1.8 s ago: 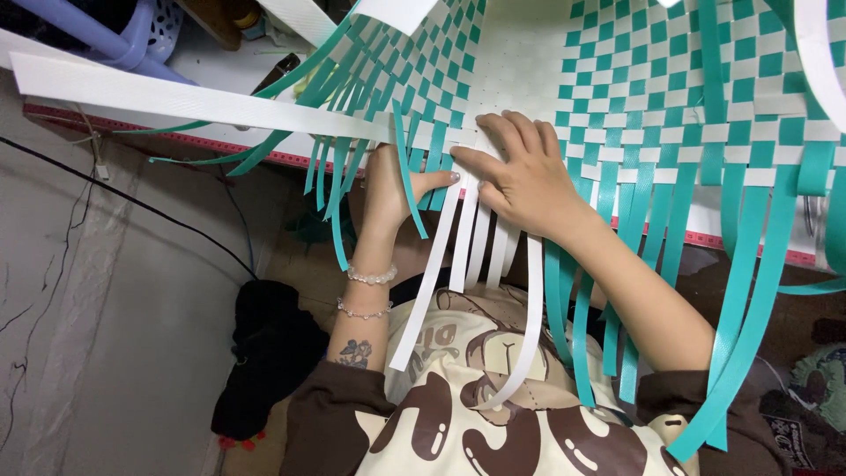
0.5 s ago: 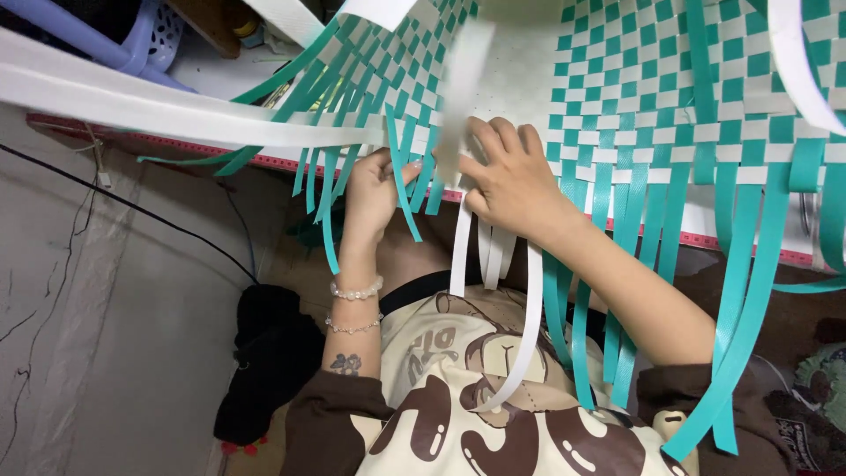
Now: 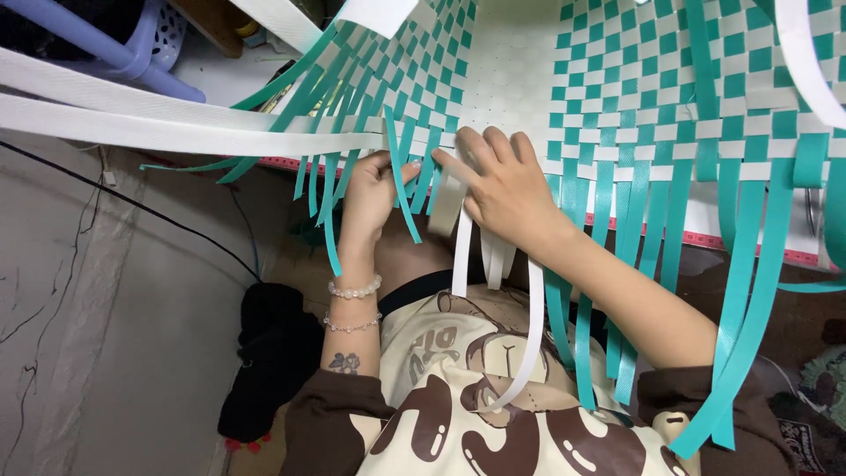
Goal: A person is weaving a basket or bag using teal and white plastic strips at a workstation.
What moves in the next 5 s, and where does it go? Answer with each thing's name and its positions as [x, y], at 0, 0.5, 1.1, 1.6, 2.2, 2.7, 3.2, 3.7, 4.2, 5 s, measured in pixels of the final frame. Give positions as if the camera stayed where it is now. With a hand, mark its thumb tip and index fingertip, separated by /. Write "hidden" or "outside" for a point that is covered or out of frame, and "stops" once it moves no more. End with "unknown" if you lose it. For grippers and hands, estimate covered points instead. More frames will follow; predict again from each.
left hand: [425, 159]/[422, 161] [407, 150]/[417, 154] [402, 153]/[398, 148] [404, 150]/[407, 143] [384, 140]/[378, 131] [376, 153]/[377, 139] [392, 142]/[389, 124] [382, 155]/[378, 146] [404, 172]/[399, 171] [366, 156]/[344, 154]
right hand: [472, 186]/[435, 150] [470, 182]/[425, 152] [430, 156]/[416, 133] [412, 154]/[420, 135] [414, 135]/[413, 133] [406, 144]/[401, 125] [404, 157]/[401, 134] [406, 144]/[397, 132] [395, 129]/[397, 128] [412, 140]/[414, 132]

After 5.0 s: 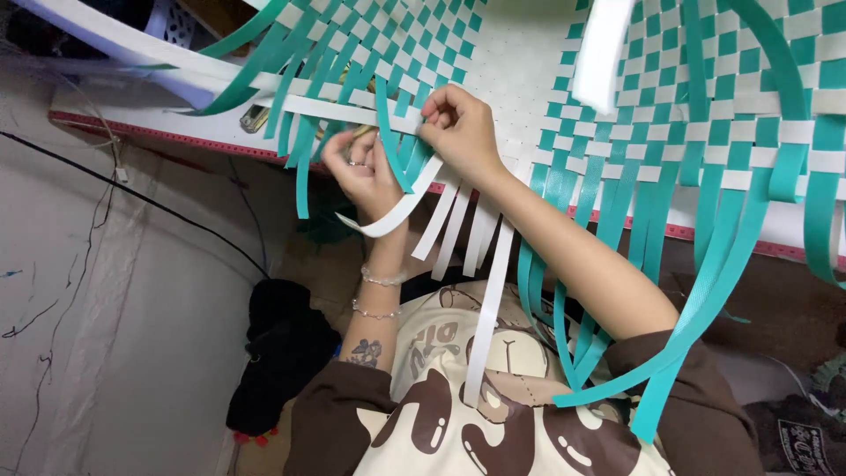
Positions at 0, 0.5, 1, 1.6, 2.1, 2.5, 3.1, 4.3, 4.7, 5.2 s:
teal and white woven basket: [535, 90] [536, 89] [535, 89] [531, 84] [537, 72] [538, 87] [538, 87] [545, 89] [546, 83] [546, 80]
left hand: [376, 138]/[355, 135] [395, 121]/[396, 120] [398, 117]/[397, 113] [407, 121]/[400, 125] [415, 108]/[408, 123] [428, 120]/[411, 132] [431, 120]/[407, 121] [423, 122]/[409, 140] [424, 124]/[409, 146] [424, 128]/[408, 150]
right hand: [423, 127]/[424, 118] [438, 99]/[440, 86] [446, 96]/[451, 86] [413, 174]/[427, 114] [428, 189]/[424, 131] [425, 194]/[424, 143] [423, 198]/[425, 156] [512, 185]/[522, 149] [510, 186]/[505, 153] [505, 161]/[477, 137]

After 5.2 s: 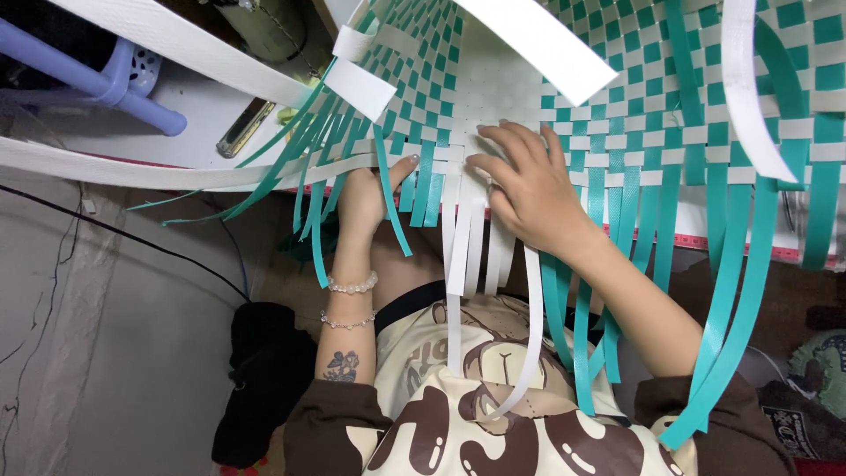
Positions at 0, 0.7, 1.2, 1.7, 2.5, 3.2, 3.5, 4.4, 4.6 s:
left hand: [412, 161]/[397, 184] [412, 160]/[396, 180] [412, 160]/[394, 180] [413, 159]/[395, 182] [412, 159]/[396, 183] [412, 160]/[397, 183] [411, 159]/[398, 182] [413, 160]/[397, 186] [426, 155]/[395, 163]
right hand: [501, 186]/[469, 166] [501, 188]/[469, 177] [482, 184]/[455, 173] [481, 184]/[455, 174] [478, 187]/[455, 172] [473, 188]/[441, 172] [468, 184]/[440, 172] [466, 177]/[443, 175] [465, 176]/[442, 174]

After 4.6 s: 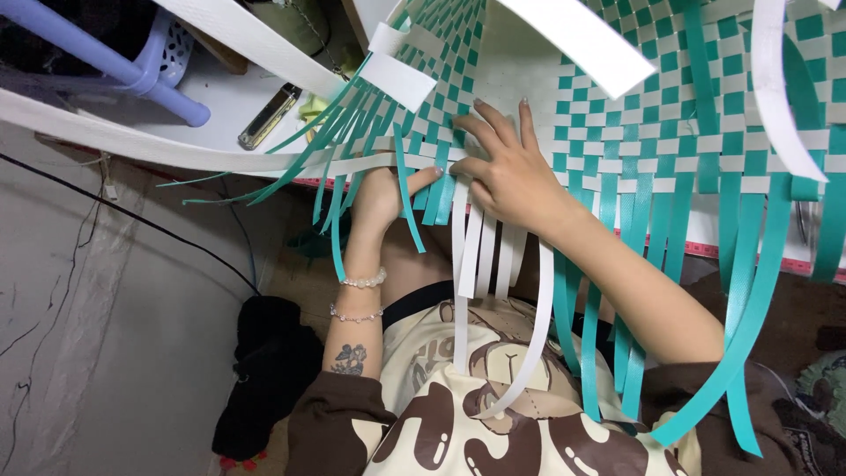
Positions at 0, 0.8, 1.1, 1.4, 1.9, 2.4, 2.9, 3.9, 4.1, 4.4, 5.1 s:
teal and white woven basket: [543, 106] [543, 106] [543, 105] [540, 106] [540, 104] [541, 98] [546, 96] [533, 93] [526, 96] [527, 100] [517, 103]
left hand: [443, 154]/[411, 162] [452, 161]/[424, 146] [449, 167]/[420, 153] [451, 164]/[421, 151] [446, 163]/[411, 148] [443, 151]/[416, 156] [439, 159]/[423, 156] [425, 160]/[415, 146] [424, 169]/[410, 155] [423, 160]/[399, 150] [430, 181]/[395, 153]
right hand: [480, 177]/[457, 174] [475, 176]/[454, 171] [441, 183]/[455, 174] [426, 192]/[452, 178] [426, 196]/[446, 192] [444, 176]/[447, 180] [443, 162]/[440, 145] [441, 147]/[434, 142] [427, 156]/[425, 135] [434, 180]/[438, 150] [446, 179]/[442, 154]

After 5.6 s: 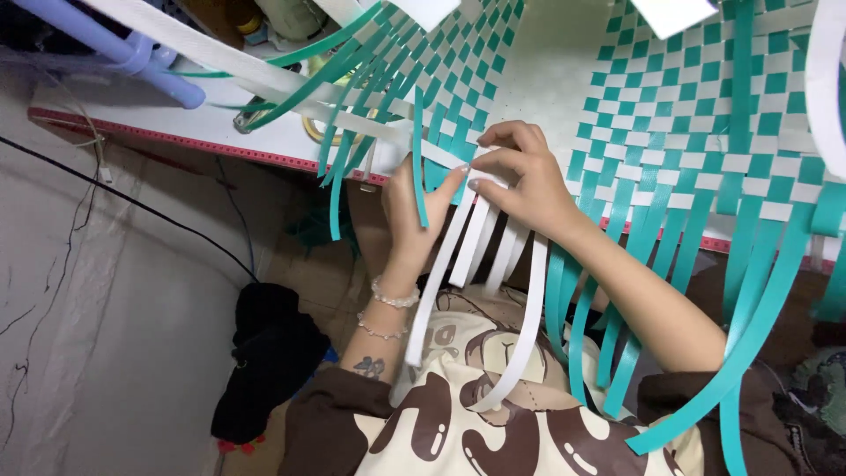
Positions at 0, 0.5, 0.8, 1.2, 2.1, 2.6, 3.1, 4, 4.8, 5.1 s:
teal and white woven basket: [568, 103] [572, 98] [572, 93] [575, 95] [620, 124] [600, 118] [602, 102] [578, 103] stops
left hand: [459, 167]/[437, 164] [451, 170]/[435, 155] [449, 163]/[438, 149] [456, 187]/[445, 163] [474, 140]/[449, 176] [462, 139]/[444, 170] [458, 129]/[454, 161] [454, 148]/[442, 166] [454, 143]/[439, 157] [455, 143]/[441, 153]
right hand: [473, 180]/[472, 166] [469, 176]/[467, 166] [460, 192]/[468, 179] [472, 177]/[478, 176] unknown

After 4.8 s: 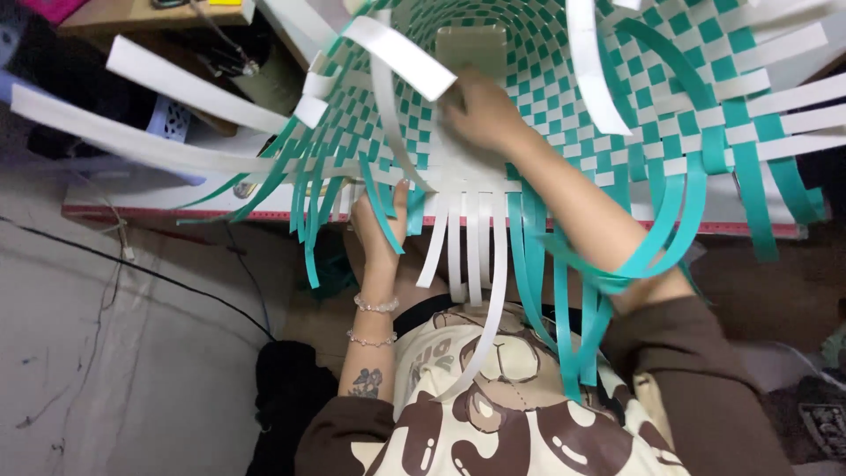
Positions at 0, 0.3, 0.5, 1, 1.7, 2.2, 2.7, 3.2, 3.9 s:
left hand: [403, 180]/[396, 194] [403, 179]/[397, 191] [405, 178]/[395, 189] [406, 175]/[398, 183] [408, 177]/[396, 178] [406, 177]/[392, 173] [405, 177]/[391, 178] [404, 176]/[389, 172] [403, 175]/[391, 178]
right hand: [449, 107]/[442, 67] [453, 64]/[441, 30] [454, 64]/[441, 31] [458, 71]/[437, 45] [458, 87]/[434, 68] [456, 98]/[430, 83] [452, 111]/[427, 98] [450, 118]/[424, 107] [447, 134]/[420, 131]

